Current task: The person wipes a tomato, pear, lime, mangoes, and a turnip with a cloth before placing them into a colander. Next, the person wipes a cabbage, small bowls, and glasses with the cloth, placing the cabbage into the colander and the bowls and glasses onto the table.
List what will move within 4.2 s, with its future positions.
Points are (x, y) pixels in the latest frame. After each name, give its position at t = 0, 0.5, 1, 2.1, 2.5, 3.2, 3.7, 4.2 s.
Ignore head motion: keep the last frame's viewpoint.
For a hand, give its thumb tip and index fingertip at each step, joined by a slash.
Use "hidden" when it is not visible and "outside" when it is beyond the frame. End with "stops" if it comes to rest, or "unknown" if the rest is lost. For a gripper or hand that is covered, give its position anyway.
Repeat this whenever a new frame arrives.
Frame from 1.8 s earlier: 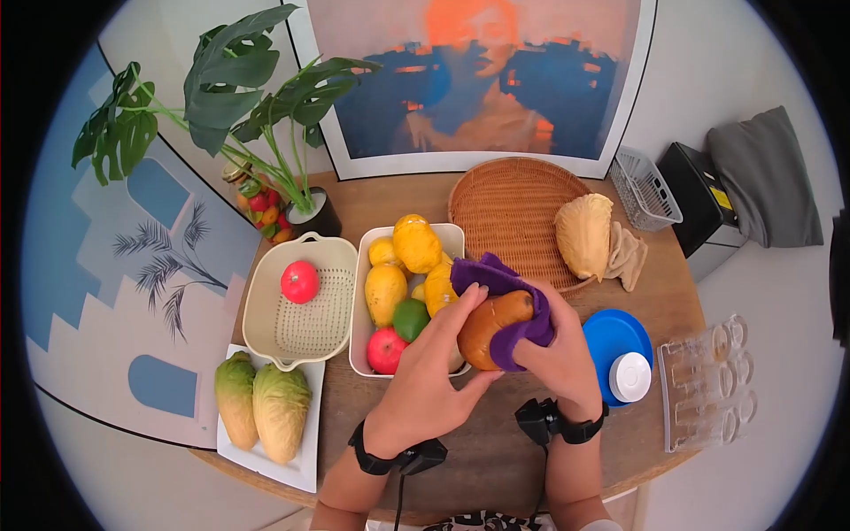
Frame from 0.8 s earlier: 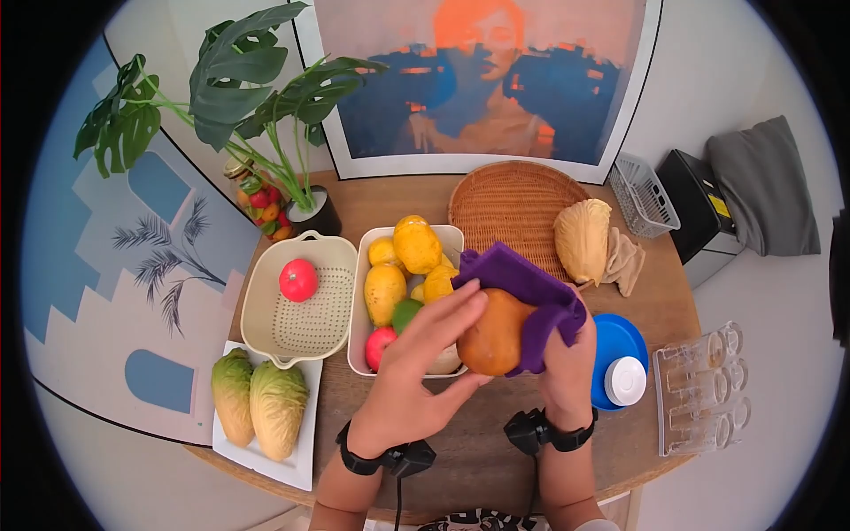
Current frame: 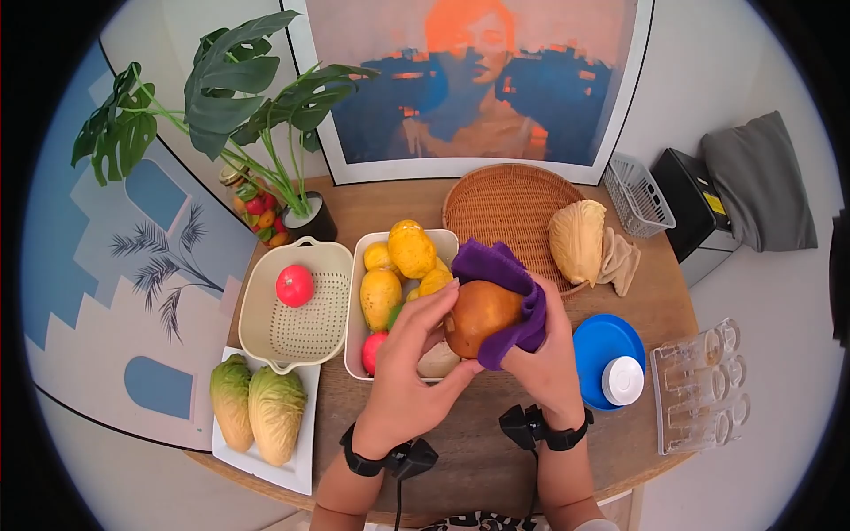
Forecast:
purple cloth: (511, 292) (537, 287) (518, 279) (513, 281) (521, 279) (516, 283) (536, 276) (516, 277)
left hand: (483, 364)/(459, 290) (493, 366)/(479, 295) (477, 349)/(465, 274) (476, 348)/(461, 283) (481, 354)/(464, 291) (479, 352)/(466, 280) (491, 359)/(467, 283) (480, 355)/(464, 287)
right hand: (491, 340)/(513, 275) (553, 293)/(545, 288) (505, 319)/(521, 275) (494, 319)/(514, 274) (525, 303)/(531, 284) (490, 328)/(518, 275) (544, 296)/(553, 280) (496, 326)/(525, 273)

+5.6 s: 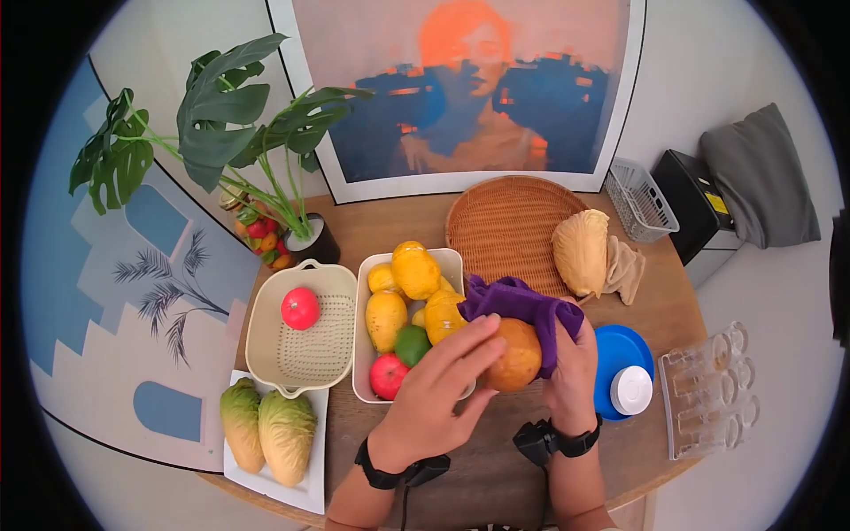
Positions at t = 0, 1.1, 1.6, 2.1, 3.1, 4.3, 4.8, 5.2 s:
brown pear: (509, 353) (497, 361) (503, 346) (485, 340) (480, 350) (493, 342) (486, 346) (501, 363)
purple cloth: (529, 308) (523, 313) (537, 305) (513, 314) (507, 310) (515, 310) (506, 315) (524, 314)
left hand: (491, 392)/(506, 342) (454, 349)/(476, 354) (507, 389)/(476, 318) (490, 386)/(452, 306) (491, 397)/(464, 301) (500, 389)/(471, 310) (471, 380)/(485, 323) (485, 399)/(495, 331)
right hand: (550, 313)/(543, 302) (509, 377)/(528, 314) (549, 318)/(552, 303) (509, 343)/(512, 303) (505, 349)/(511, 305) (526, 327)/(526, 301) (498, 346)/(508, 307) (540, 318)/(532, 312)

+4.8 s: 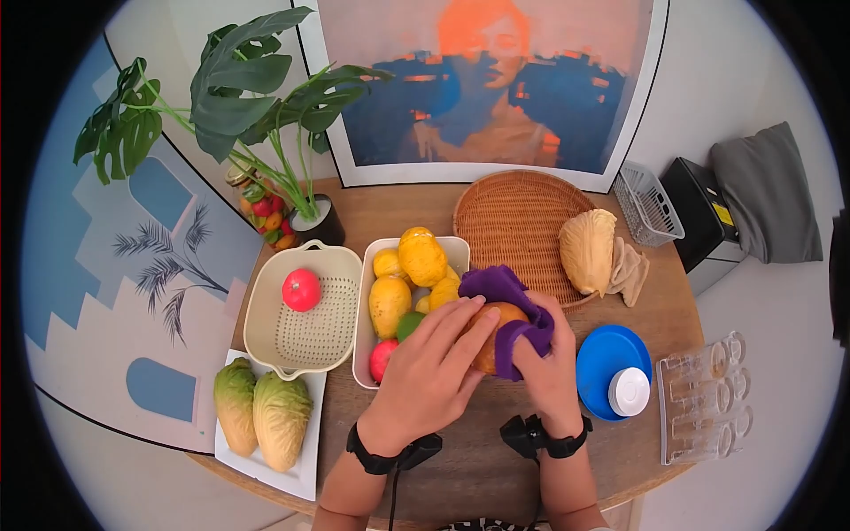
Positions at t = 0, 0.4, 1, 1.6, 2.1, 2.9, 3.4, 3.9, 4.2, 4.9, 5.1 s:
brown pear: (494, 336) (507, 353) (503, 323) (516, 334) (497, 329) (496, 328) (505, 330) (514, 331) (508, 328) (500, 338) (504, 343)
purple cloth: (515, 305) (533, 306) (525, 299) (546, 293) (529, 288) (534, 310) (527, 308) (550, 305) (538, 305) stops
left hand: (476, 370)/(496, 311) (490, 389)/(506, 320) (494, 372)/(471, 292) (504, 384)/(495, 301) (498, 371)/(470, 284) (481, 369)/(476, 297) (472, 371)/(499, 317) (499, 383)/(496, 307) (494, 374)/(502, 314) (503, 386)/(476, 299) (507, 396)/(470, 299)
right hand: (506, 336)/(518, 298) (549, 311)/(541, 304) (490, 368)/(527, 285) (562, 317)/(558, 305) (511, 360)/(533, 301) (521, 352)/(536, 304) (503, 369)/(531, 299) (542, 343)/(555, 301) (524, 347)/(539, 303) (517, 357)/(537, 305) (558, 320)/(550, 308)

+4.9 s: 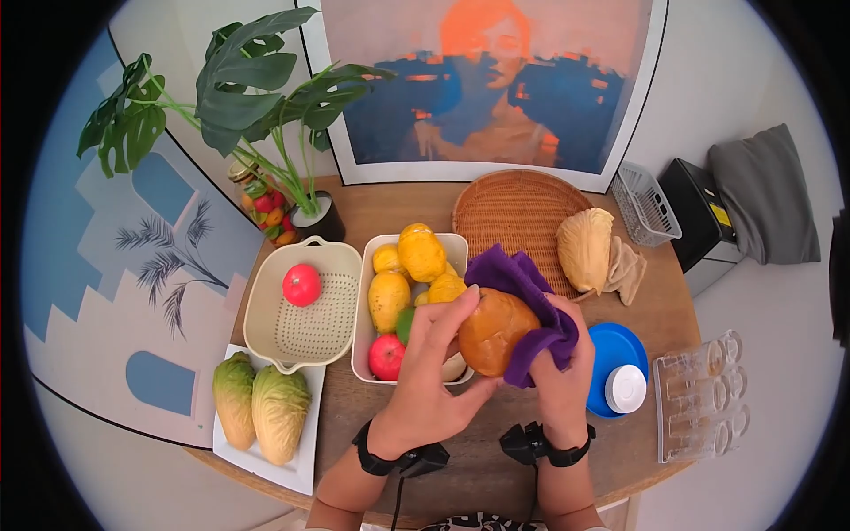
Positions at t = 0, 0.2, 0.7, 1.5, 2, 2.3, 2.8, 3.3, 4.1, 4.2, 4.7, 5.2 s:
purple cloth: (533, 301) (537, 301) (522, 297) (524, 300) (525, 295) (528, 295) (521, 292) (533, 296) (515, 295) (521, 294) (515, 295) (530, 287)
left hand: (500, 378)/(473, 291) (503, 389)/(467, 291) (490, 366)/(455, 277) (508, 386)/(474, 286) (502, 383)/(472, 299) (509, 378)/(473, 298) (503, 372)/(458, 285) (504, 375)/(472, 289) (492, 360)/(462, 286) (494, 362)/(464, 286) (496, 360)/(459, 287) (495, 364)/(466, 280)
right hand: (513, 349)/(534, 298) (554, 314)/(546, 302) (502, 356)/(528, 285) (531, 337)/(523, 291) (529, 342)/(532, 301) (521, 344)/(527, 293) (500, 366)/(526, 289) (522, 345)/(533, 281) (501, 344)/(517, 279) (513, 340)/(522, 287) (499, 343)/(515, 278) (528, 330)/(536, 282)

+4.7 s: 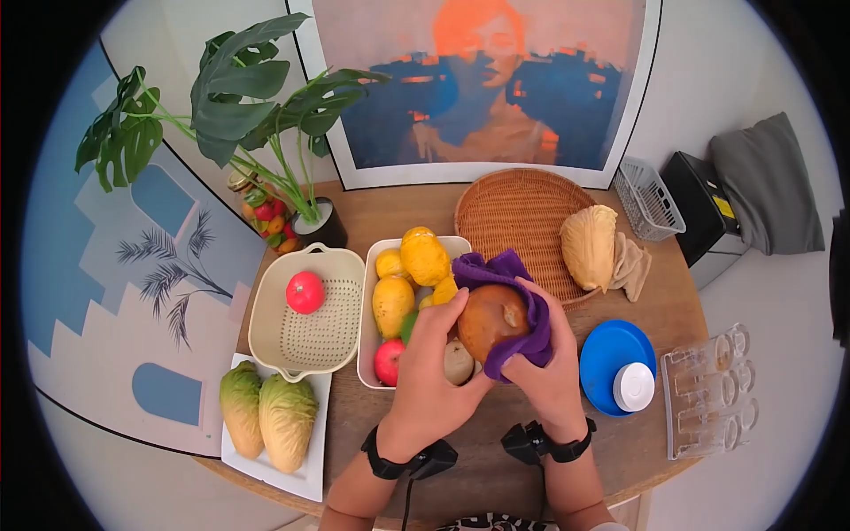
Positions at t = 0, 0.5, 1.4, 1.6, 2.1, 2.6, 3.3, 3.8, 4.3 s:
brown pear: (493, 323) (500, 324) (507, 334) (506, 336) (498, 322) (495, 335) (501, 335) (491, 323) (489, 316)
purple cloth: (519, 297) (535, 289) (522, 298) (531, 295) (522, 302) (529, 304) (527, 294) (517, 301) (517, 302)
left hand: (502, 364)/(463, 292) (501, 367)/(469, 284) (502, 375)/(487, 301) (509, 384)/(496, 307) (488, 372)/(500, 301) (494, 379)/(486, 290) (507, 383)/(484, 302) (479, 354)/(454, 298) (496, 362)/(449, 296)
right hand: (504, 347)/(519, 280) (533, 333)/(540, 283) (522, 334)/(529, 293) (553, 308)/(539, 295) (503, 346)/(521, 294) (526, 329)/(525, 304) (540, 323)/(539, 296) (493, 360)/(519, 287) (499, 350)/(515, 289)

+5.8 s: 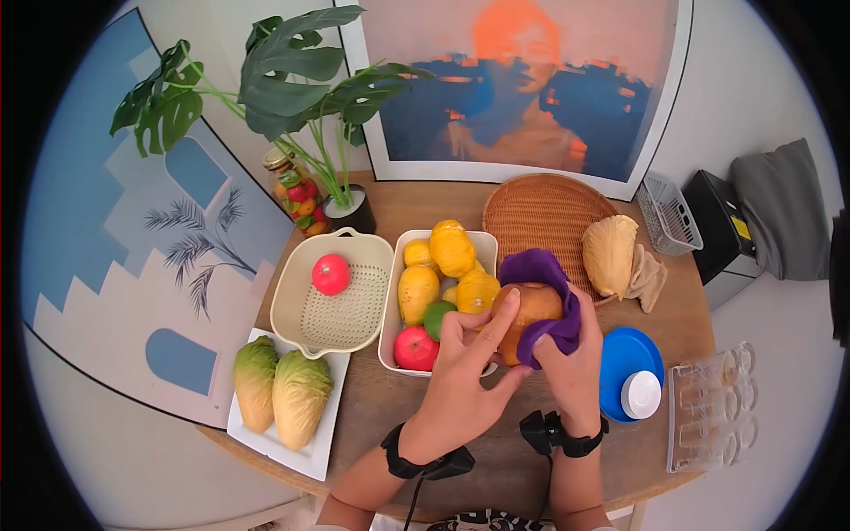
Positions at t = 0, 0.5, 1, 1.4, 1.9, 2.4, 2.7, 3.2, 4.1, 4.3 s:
brown pear: (526, 320) (353, 286) (370, 271) stops
purple cloth: (549, 291) (558, 314) (575, 307) (567, 309) (549, 293) (562, 299) (545, 296) (566, 301) (545, 297) (557, 297)
green lime: (441, 320) (441, 320) (441, 320) (440, 315) (530, 324) (536, 340) (530, 320) (539, 337) (538, 323) (539, 331)
left hand: (517, 369)/(512, 296) (349, 309)/(329, 256) (429, 338)/(422, 303) (450, 337)/(436, 296) (527, 366)/(528, 295) (527, 383)/(523, 312) (512, 366)/(524, 311) (528, 373)/(540, 319) (516, 366)/(533, 308) (521, 369)/(535, 309)
right hand: (540, 325)/(551, 288) (571, 320)/(576, 308) (591, 310)/(594, 298) (583, 311)/(584, 300) (516, 360)/(560, 275) (581, 315)/(576, 301) (508, 357)/(554, 283) (582, 312)/(577, 300) (522, 355)/(560, 287) (553, 330)/(570, 290)

